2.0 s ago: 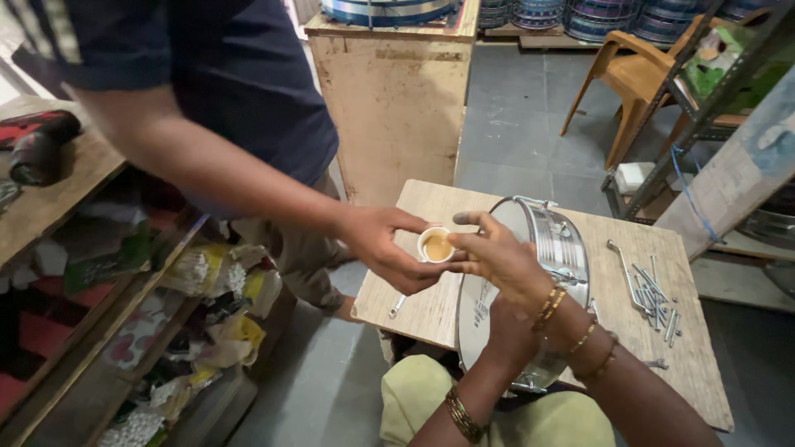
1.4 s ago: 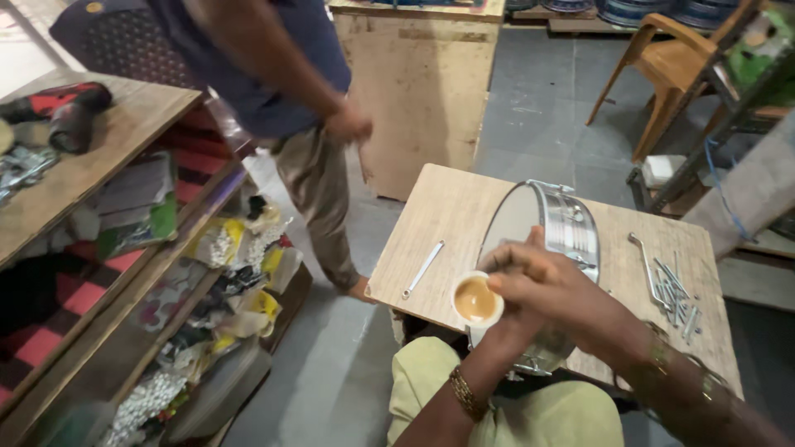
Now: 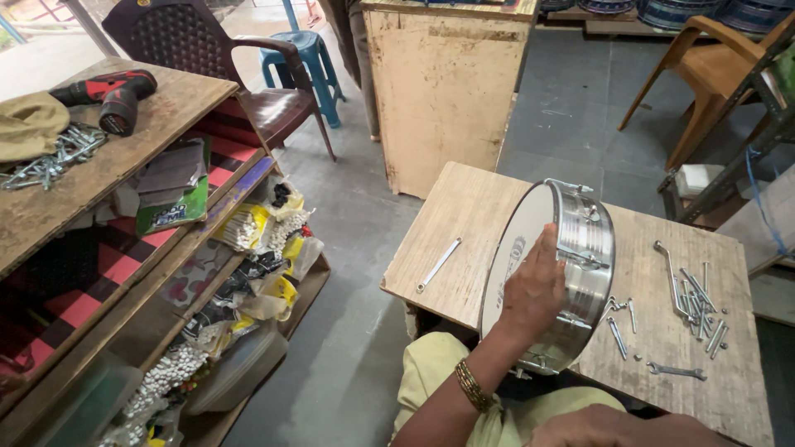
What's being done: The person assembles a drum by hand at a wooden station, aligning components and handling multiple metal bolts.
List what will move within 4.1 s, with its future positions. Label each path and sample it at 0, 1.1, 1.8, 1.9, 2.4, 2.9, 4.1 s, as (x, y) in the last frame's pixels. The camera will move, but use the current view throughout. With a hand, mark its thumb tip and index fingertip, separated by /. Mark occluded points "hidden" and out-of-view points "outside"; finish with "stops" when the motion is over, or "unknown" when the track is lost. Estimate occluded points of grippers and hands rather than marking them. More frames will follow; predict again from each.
left hand: (561, 264)/(548, 223) (558, 261)/(546, 221) (559, 262)/(542, 222) (557, 266)/(536, 226) (552, 266)/(537, 240) stops
right hand: outside/(546, 444) (579, 442)/(553, 426) (584, 440)/(534, 388) outside/(533, 391) outside/(531, 397) outside/(557, 427) outside/(563, 423)

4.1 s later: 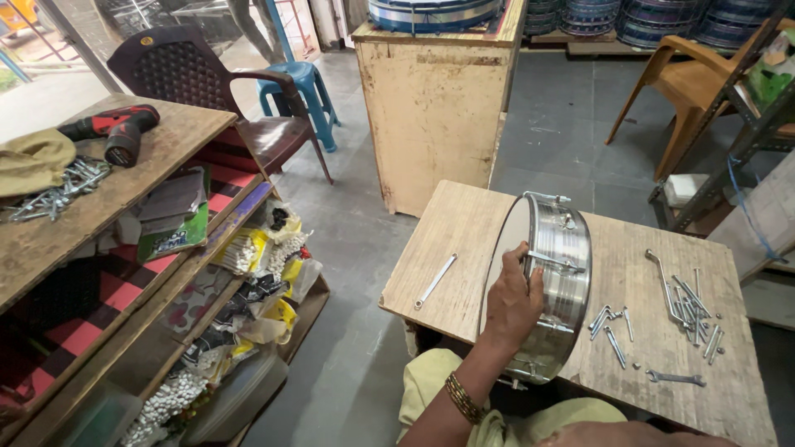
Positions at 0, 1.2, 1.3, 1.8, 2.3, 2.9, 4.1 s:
small white paper cup: hidden outside outside (485, 440) hidden hidden hidden
right hand: outside/(552, 424) (560, 436)/(528, 357) (548, 427)/(517, 354) (556, 379)/(501, 348) (570, 428)/(519, 383) (579, 434)/(551, 397) (586, 428)/(558, 377)

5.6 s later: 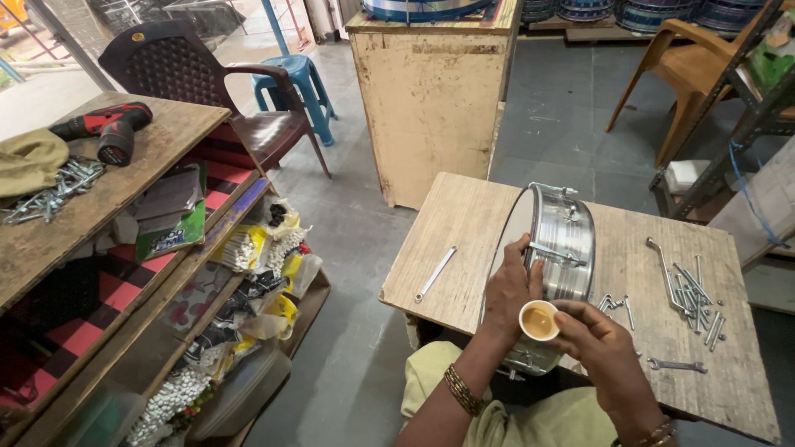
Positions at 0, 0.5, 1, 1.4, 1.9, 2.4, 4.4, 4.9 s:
small white paper cup: (539, 320) (568, 325) (553, 330) (553, 330) (547, 328) (553, 331) hidden hidden
left hand: (539, 261)/(522, 237) (540, 262)/(523, 238) (546, 262)/(530, 237) (546, 261)/(530, 237) (542, 259)/(525, 234) (536, 258)/(519, 234) (518, 251)/(505, 230) (519, 252)/(506, 229)
right hand: (562, 317)/(551, 309) (592, 327)/(585, 322) (576, 334)/(572, 328) (576, 334)/(570, 331) (567, 334)/(564, 328) (576, 331)/(564, 319) unknown

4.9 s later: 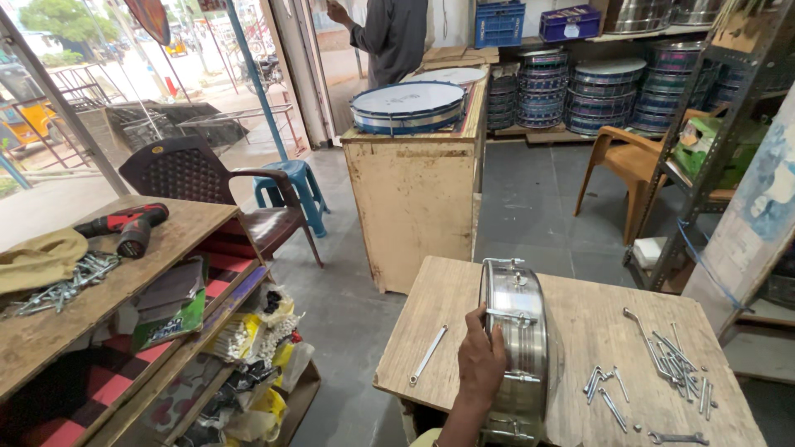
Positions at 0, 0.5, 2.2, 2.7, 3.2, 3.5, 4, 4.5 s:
chrome snare drum: (514, 351) (514, 351) (514, 352) (518, 352) (526, 358) (532, 357) (520, 346) (525, 347)
left hand: (496, 326)/(482, 306) (499, 332)/(482, 309) (498, 329)/(483, 308) (499, 327)/(484, 307) (511, 334)/(497, 311) (511, 341)/(495, 320) (494, 338)/(479, 318) (498, 339)/(481, 320)

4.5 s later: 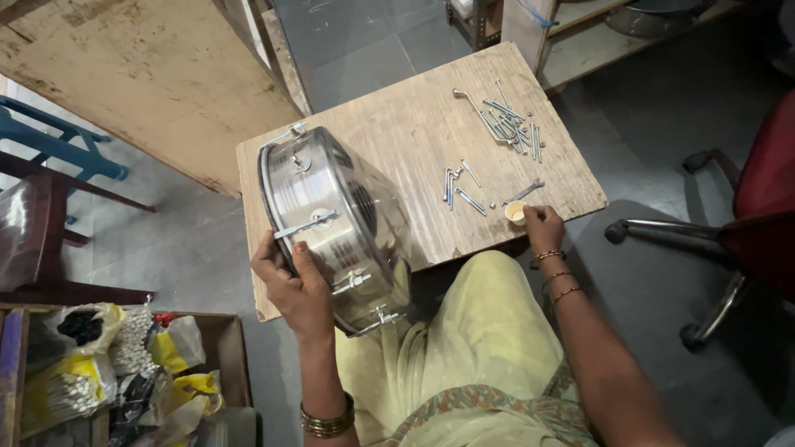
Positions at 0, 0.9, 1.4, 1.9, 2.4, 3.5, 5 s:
small white paper cup: (517, 214) (494, 238) stops
chrome snare drum: (335, 230) (334, 247) (318, 245) (322, 241) (319, 252) stops
right hand: (525, 206)/(530, 210) (357, 224)/(355, 205) (352, 199)/(352, 194) (355, 196)/(358, 192) (350, 215)/(354, 206) (342, 215)/(340, 203) (342, 218)/(339, 204)

